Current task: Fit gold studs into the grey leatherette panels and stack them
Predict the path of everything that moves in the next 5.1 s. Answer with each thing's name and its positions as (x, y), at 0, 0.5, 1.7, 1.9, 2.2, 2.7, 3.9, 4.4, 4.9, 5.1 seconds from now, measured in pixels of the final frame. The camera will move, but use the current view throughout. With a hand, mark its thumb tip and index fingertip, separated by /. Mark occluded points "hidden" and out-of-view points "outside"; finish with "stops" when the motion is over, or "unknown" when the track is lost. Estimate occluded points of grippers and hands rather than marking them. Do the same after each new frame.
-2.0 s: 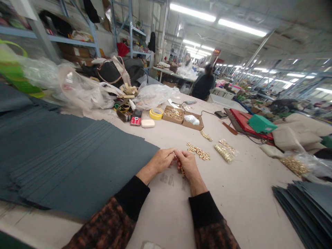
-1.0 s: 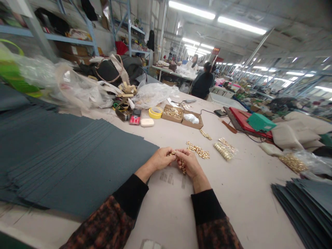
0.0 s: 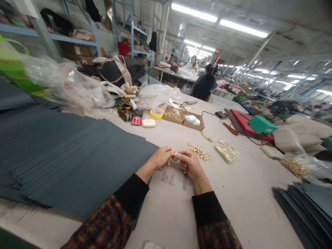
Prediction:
handful of gold studs: (179, 160) (183, 161) (148, 166) (118, 232) outside outside outside outside outside outside
grey leatherette panel: (108, 174) (108, 174) (124, 184) (127, 186) (137, 209) (130, 220) (130, 220) (130, 220) (131, 247) outside
left hand: (177, 151)/(175, 157) (170, 141)/(171, 147) (150, 158)/(156, 158) (129, 208)/(139, 204) outside outside outside outside outside outside
right hand: (177, 156)/(179, 155) (178, 147)/(178, 145) unknown

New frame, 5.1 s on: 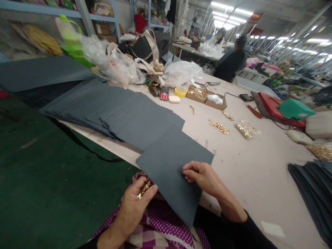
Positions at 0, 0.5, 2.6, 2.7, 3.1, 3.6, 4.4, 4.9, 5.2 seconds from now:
handful of gold studs: (144, 190) hidden hidden hidden hidden hidden hidden (188, 177) (187, 177)
grey leatherette panel: (175, 173) (179, 168) hidden (196, 155) (194, 154) (189, 151) (215, 158) (232, 161) (248, 164)
gold stud: hidden hidden hidden hidden hidden hidden (193, 160) (254, 188) (308, 212)
left hand: (157, 185)/(159, 179) (171, 174)/(173, 172) unknown
right hand: (185, 173)/(183, 175) (175, 170)/(176, 170) (227, 126)/(223, 128) (227, 127)/(223, 129) (185, 163)/(183, 165) (184, 161)/(183, 163) (206, 159)/(213, 148) unknown

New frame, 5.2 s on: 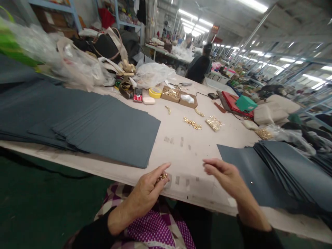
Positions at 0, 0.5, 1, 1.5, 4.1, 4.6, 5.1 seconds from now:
handful of gold studs: (162, 178) (132, 176) (100, 181) (112, 178) hidden hidden hidden
grey leatherette panel: (127, 137) (127, 137) (124, 148) (134, 155) hidden hidden hidden
left hand: (166, 178)/(170, 164) (136, 176)/(141, 161) (108, 173)/(110, 164) (123, 169)/(125, 160) unknown
right hand: (209, 166)/(206, 162) (143, 166)/(142, 172) (132, 144)/(130, 147) (135, 157)/(137, 158) (179, 121)/(181, 120) (183, 119)/(182, 121) (192, 126)/(190, 127)

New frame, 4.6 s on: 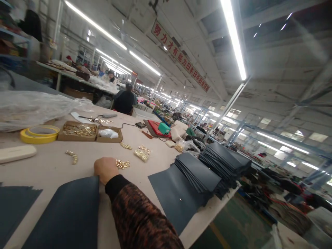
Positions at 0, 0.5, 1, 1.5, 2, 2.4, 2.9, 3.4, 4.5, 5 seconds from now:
grey leatherette panel: hidden hidden outside outside outside (106, 230) (174, 196) (171, 198) stops
gold stud: hidden hidden hidden hidden hidden outside (181, 200) (178, 205) hidden hidden
right hand: (99, 167)/(99, 169) (106, 178)/(108, 178) outside outside outside (123, 213)/(127, 187) (188, 188)/(185, 179) (184, 191)/(183, 186) unknown

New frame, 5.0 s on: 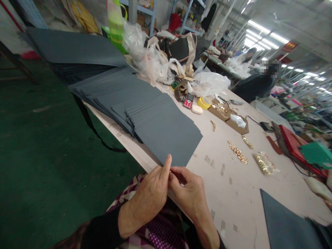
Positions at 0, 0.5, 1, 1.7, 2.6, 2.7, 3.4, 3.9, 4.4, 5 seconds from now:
grey leatherette panel: (170, 133) (170, 133) (168, 141) (179, 179) (209, 183) (210, 183) (205, 184) (213, 187) (213, 187) (213, 185)
left hand: (163, 179)/(170, 157) (163, 176)/(170, 155) (154, 168)/(151, 156) (174, 177)/(171, 173) (183, 190)/(196, 179) (182, 191)/(195, 179) (170, 193)/(189, 183) (180, 200)/(195, 185) (186, 199)/(194, 192) (183, 197)/(193, 193)
right hand: (173, 176)/(166, 171) (171, 172)/(165, 169) (179, 146)/(175, 147) (187, 177)/(186, 177) (211, 170)/(210, 173) (211, 170)/(210, 173) (237, 156)/(233, 156) (233, 175)/(230, 171) (196, 185)/(193, 187) (194, 184)/(193, 185)

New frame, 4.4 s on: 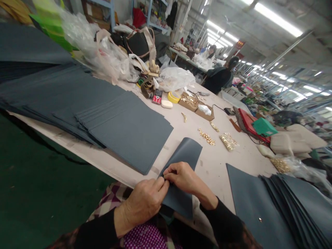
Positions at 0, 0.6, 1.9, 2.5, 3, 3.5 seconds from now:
handful of gold studs: hidden hidden (178, 199) hidden hidden (109, 209)
grey leatherette panel: (181, 174) (179, 171) hidden (261, 202) stops
grey leatherette panel: (136, 135) (136, 135) (136, 135) (136, 135) (137, 140) (141, 167)
left hand: (158, 193)/(167, 185) (156, 193)/(167, 186) (177, 200)/(184, 179) (144, 189)/(155, 162) (112, 168)/(111, 158) (130, 174)/(127, 182)

